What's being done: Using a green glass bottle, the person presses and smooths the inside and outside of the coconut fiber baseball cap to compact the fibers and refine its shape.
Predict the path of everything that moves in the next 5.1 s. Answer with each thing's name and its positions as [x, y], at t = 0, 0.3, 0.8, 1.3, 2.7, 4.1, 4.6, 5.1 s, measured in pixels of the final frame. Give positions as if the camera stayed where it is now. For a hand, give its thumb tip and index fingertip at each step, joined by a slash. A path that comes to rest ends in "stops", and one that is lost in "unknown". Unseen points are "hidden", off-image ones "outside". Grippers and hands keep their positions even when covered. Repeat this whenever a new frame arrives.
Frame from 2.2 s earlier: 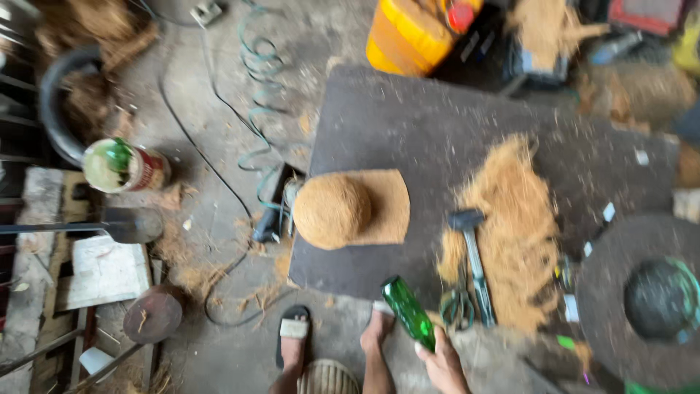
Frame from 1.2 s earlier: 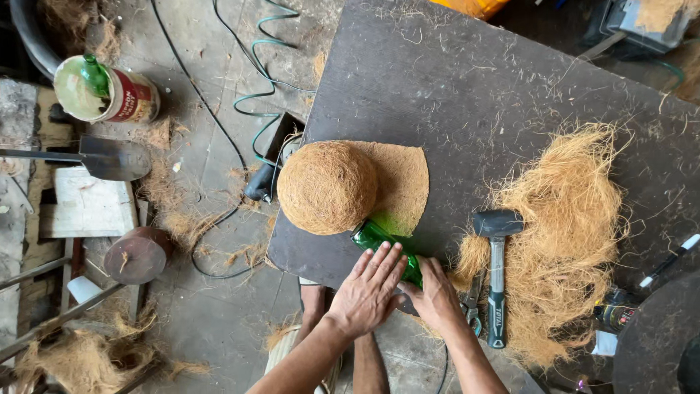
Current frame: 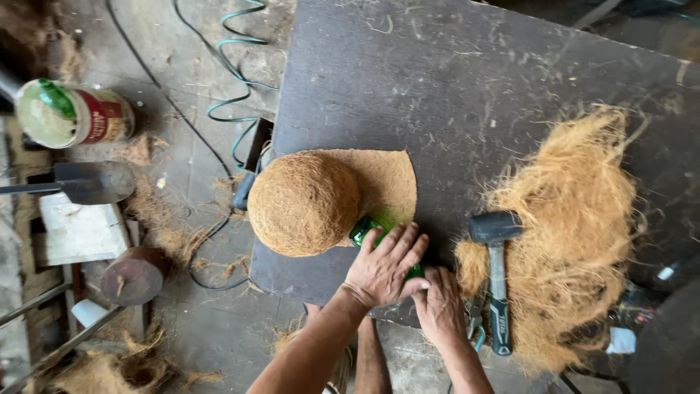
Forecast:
green glass bottle: [387, 247] [416, 231] [434, 249] [395, 288] [386, 255] [420, 286] [371, 295] [376, 284]
coconut fiber baseball cap: [326, 201] [326, 201] [332, 201] [318, 227] [307, 227] [312, 238] [296, 234] [296, 234]
left hand: [434, 287]/[429, 236] [493, 239]/[483, 187] [410, 286]/[397, 252] [342, 326]/[344, 285] [430, 273]/[417, 242] [336, 268]/[288, 211] [333, 311]/[325, 267] [386, 327]/[380, 274]
right hand: [417, 285]/[422, 278] [458, 250]/[454, 256] [459, 284]/[443, 286] [413, 323]/[425, 301] [436, 273]/[432, 275] [433, 330]/[446, 312] [387, 332]/[399, 310] [398, 311]/[411, 297]

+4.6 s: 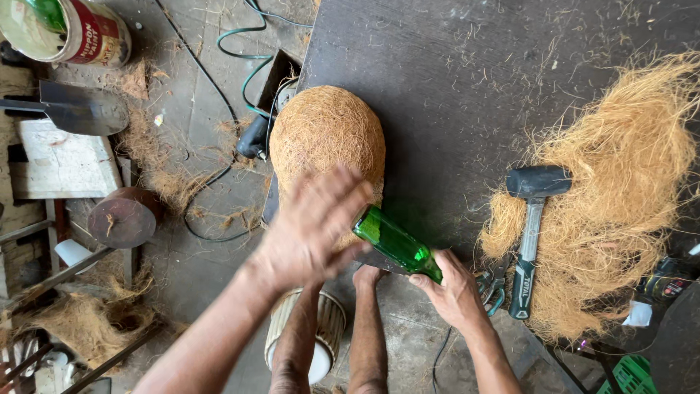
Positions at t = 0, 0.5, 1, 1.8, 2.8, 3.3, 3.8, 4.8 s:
green glass bottle: [396, 242] [405, 228] [412, 216] [417, 251] [407, 189] [421, 199] [396, 188] [361, 190]
coconut fiber baseball cap: [327, 162] [327, 162] [327, 162] [347, 137] [384, 90] [379, 97] [374, 126] [361, 143]
left hand: [370, 243]/[371, 189] [418, 270]/[413, 216] [431, 261]/[437, 221] [340, 223]/[326, 187] [335, 189]/[334, 164] [341, 192]/[336, 163] [342, 207]/[346, 188] [298, 201]/[301, 190]
right hand: [413, 279]/[423, 260] [427, 258]/[434, 249] [452, 244]/[447, 256] [409, 289]/[427, 286] [390, 236]/[417, 225] [405, 240]/[431, 233] [392, 236]/[417, 227] [362, 236]/[387, 223]

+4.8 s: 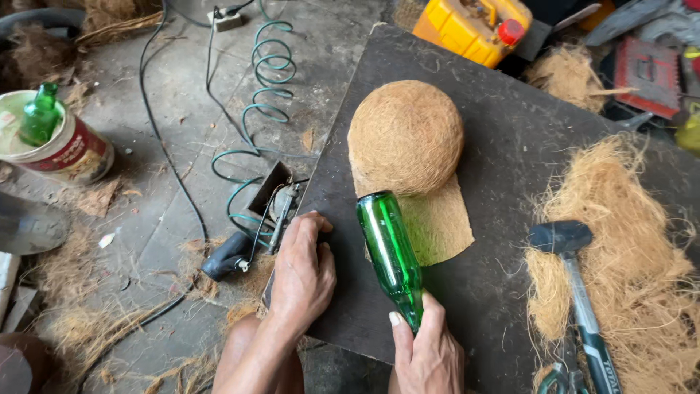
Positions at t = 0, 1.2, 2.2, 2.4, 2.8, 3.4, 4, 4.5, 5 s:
green glass bottle: [389, 252] [447, 282] [451, 327] [465, 322] [476, 316] [495, 314] [485, 307] [474, 275] [471, 283]
coconut fiber baseball cap: [409, 164] [414, 177] [408, 181] [410, 179] [405, 182] [408, 177] [405, 177] [403, 181] [400, 185]
left hand: [321, 253]/[330, 232] [382, 273]/[387, 240] [372, 262]/[383, 241] [372, 262]/[383, 241] [371, 262]/[382, 242] [372, 263]/[378, 242] [371, 265]/[373, 240] [370, 264]/[363, 230] [369, 269]/[368, 239]
right hand: [397, 316]/[426, 292] [450, 350]/[479, 330] outside/[488, 375] outside/[502, 372] [493, 391]/[519, 368] [504, 379]/[527, 360] [499, 376]/[521, 356] [482, 339]/[510, 315] [477, 347]/[499, 325]

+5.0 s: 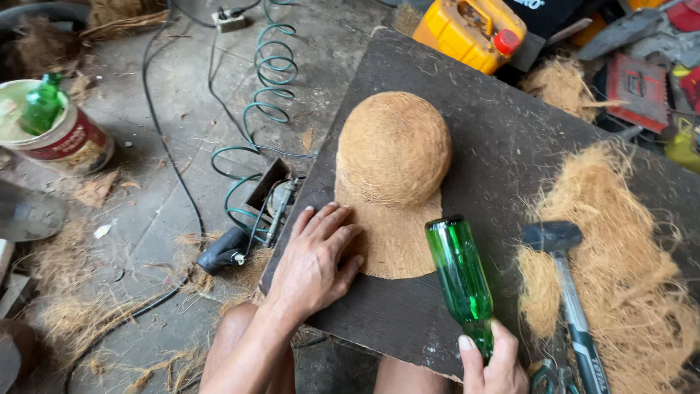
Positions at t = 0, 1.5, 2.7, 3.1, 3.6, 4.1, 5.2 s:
green glass bottle: [460, 277] [447, 281] [538, 174] [535, 169] [552, 155] stops
coconut fiber baseball cap: [393, 177] [411, 193] [422, 199] [422, 203] [443, 209] [422, 209] [413, 211]
left hand: [361, 259]/[360, 230] [369, 283]/[369, 250] [448, 320]/[423, 261] [442, 317]/[427, 264] [459, 204]/[418, 129] [435, 216]/[384, 152] [532, 340]/[567, 284]
right hand: [466, 338]/[487, 318] [469, 338]/[496, 306] [566, 135]/[684, 94] [535, 196]/[613, 172] [519, 165]/[567, 142] [659, 270]/[653, 252] [559, 318]/[553, 314]

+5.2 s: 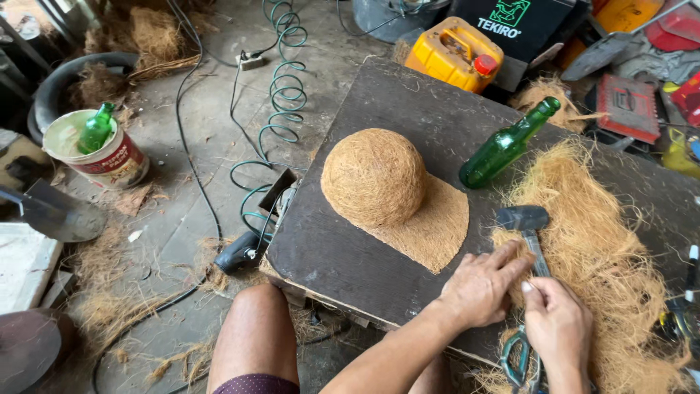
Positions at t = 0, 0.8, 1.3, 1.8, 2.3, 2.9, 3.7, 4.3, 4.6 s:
small tuft of coconut fibers: hidden [526, 285] [529, 284] [523, 280] [549, 308] [414, 259] [412, 263] [411, 271] [413, 272]
left hand: [504, 309]/[530, 256] [514, 271]/[521, 268] [505, 270]/[522, 259] [494, 261]/[513, 242] [491, 275]/[504, 229] [410, 264]/[408, 268] [407, 269]/[395, 255] [400, 257]/[398, 265] [401, 256]/[398, 263]
right hand: [530, 291]/[526, 290] [537, 291]/[533, 287] [548, 293]/[541, 292] [541, 296]/[538, 297] [582, 315]/[586, 301] [424, 268]/[422, 253] [419, 269]/[416, 255] [402, 288]/[410, 259] [417, 279]/[417, 266]

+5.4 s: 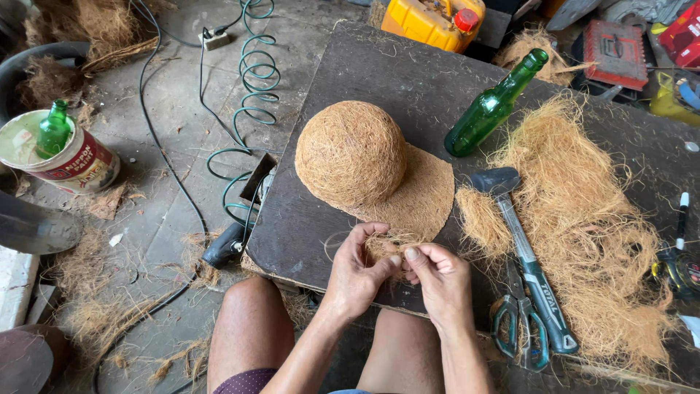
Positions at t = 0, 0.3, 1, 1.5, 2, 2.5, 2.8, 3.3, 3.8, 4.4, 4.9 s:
small tuft of coconut fibers: [389, 251] [397, 250] [398, 251] [422, 253] [684, 298] [429, 264] [423, 258] [418, 263] [419, 266] [441, 278] [555, 271]
left hand: [395, 258]/[386, 230] [395, 258]/[381, 227] [387, 254]/[381, 237] [365, 240]/[370, 238] [396, 259]/[403, 244] [421, 265]/[414, 263] [410, 260]/[405, 251] [410, 263]/[404, 249] [409, 263]/[399, 246] [387, 243]/[387, 251] [527, 317]/[504, 245]
right hand: [409, 252]/[404, 249] [421, 248]/[413, 246] [398, 268]/[402, 243] [444, 268]/[446, 254] [681, 301]/[689, 300] [435, 270]/[428, 254] [420, 268]/[422, 252] [405, 276]/[413, 264] [406, 281]/[412, 258] [454, 297]/[454, 279] [547, 280]/[556, 263]

